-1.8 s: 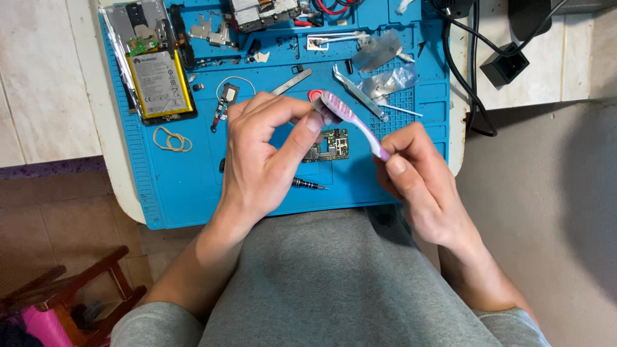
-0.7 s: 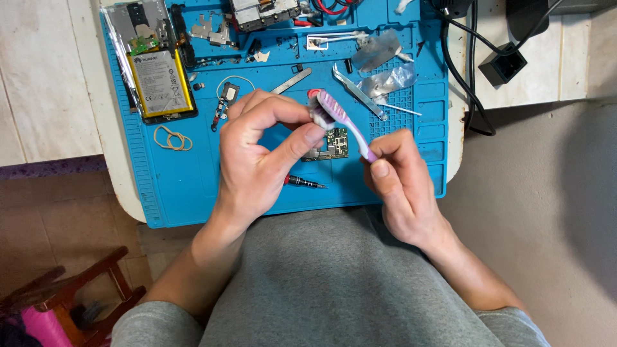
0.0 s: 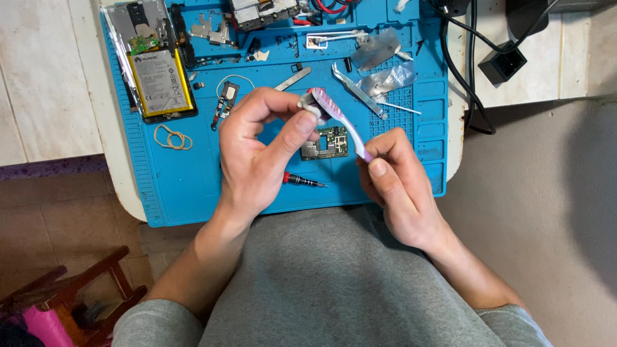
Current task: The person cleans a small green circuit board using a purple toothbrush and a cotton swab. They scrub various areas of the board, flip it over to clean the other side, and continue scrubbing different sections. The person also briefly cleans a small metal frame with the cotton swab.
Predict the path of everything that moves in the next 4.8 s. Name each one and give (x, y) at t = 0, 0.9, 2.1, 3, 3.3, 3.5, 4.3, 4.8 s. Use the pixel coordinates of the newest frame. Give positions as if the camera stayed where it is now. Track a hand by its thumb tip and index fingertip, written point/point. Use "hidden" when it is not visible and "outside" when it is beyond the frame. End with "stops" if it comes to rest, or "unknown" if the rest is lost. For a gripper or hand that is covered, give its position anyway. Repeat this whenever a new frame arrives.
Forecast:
purple and white toothbrush: (357, 141) (354, 142) (359, 135) (339, 147) (361, 140) (394, 125) (388, 110) (395, 112)
small green circuit board: (325, 144) (325, 144) (325, 144) (325, 144) (325, 144) (325, 144) (327, 145) (350, 161)
white cotton wad: (310, 109) (308, 111) (263, 76) (333, 82) stops
left hand: (311, 117)/(309, 113) (313, 121)/(308, 123) (272, 84)/(256, 89) (294, 93)/(312, 103) (283, 92)/(297, 92) (272, 101)/(282, 108) (328, 157)/(341, 112) (354, 182)/(357, 133)
right hand: (376, 164)/(368, 168) (373, 164)/(364, 169) (379, 144)/(354, 158) (353, 168)/(354, 153) (379, 161)/(374, 148) (412, 140)/(400, 133) (383, 139)/(388, 128) (388, 148)/(392, 141)

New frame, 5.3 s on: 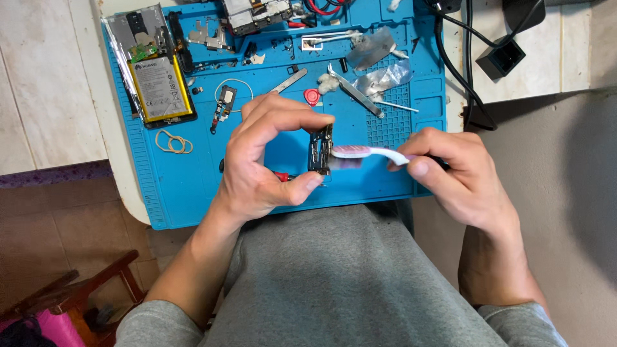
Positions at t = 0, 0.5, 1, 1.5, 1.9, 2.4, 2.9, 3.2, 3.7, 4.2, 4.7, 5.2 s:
purple and white toothbrush: (395, 156) (391, 145) (393, 104) (379, 110) (380, 115) (392, 147) (394, 148) (393, 151) (405, 118) (362, 145) (373, 133) (396, 134)
small green circuit board: (321, 149) (321, 145) (310, 139) (311, 146) (332, 145) (326, 151) (323, 144) (325, 146) (319, 141) (324, 147) (322, 145) (313, 145)
left hand: (324, 175)/(323, 123) (323, 173)/(322, 122) (306, 163)/(314, 108) (301, 172)/(299, 118) (338, 172)/(326, 114) (343, 175)/(332, 125) (338, 172)/(331, 121) (337, 173)/(332, 122) (329, 171)/(320, 116) (324, 178)/(305, 120) (321, 176)/(302, 120) (315, 174)/(294, 119)
right hand: (413, 161)/(400, 163) (406, 147)/(402, 146) (370, 160)/(374, 134) (334, 180)/(352, 124) (342, 173)/(355, 123) (418, 155)/(394, 150) (414, 153)/(405, 153) (409, 146)/(404, 147) (429, 128)/(406, 132) (380, 151)/(379, 142) (385, 150)/(384, 139) (410, 147)/(405, 138)

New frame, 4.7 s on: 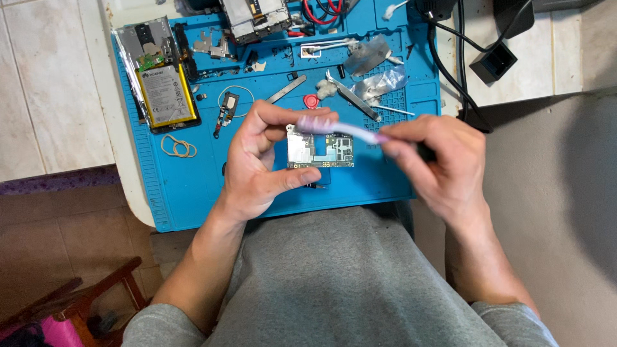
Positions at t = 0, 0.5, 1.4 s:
purple and white toothbrush: (370, 137) (392, 137) (390, 105)
left hand: (320, 178)/(302, 124) (314, 175)/(294, 124) (334, 160)/(341, 114)
right hand: (381, 153)/(381, 143) (406, 149)/(401, 142) (396, 115)/(410, 114)

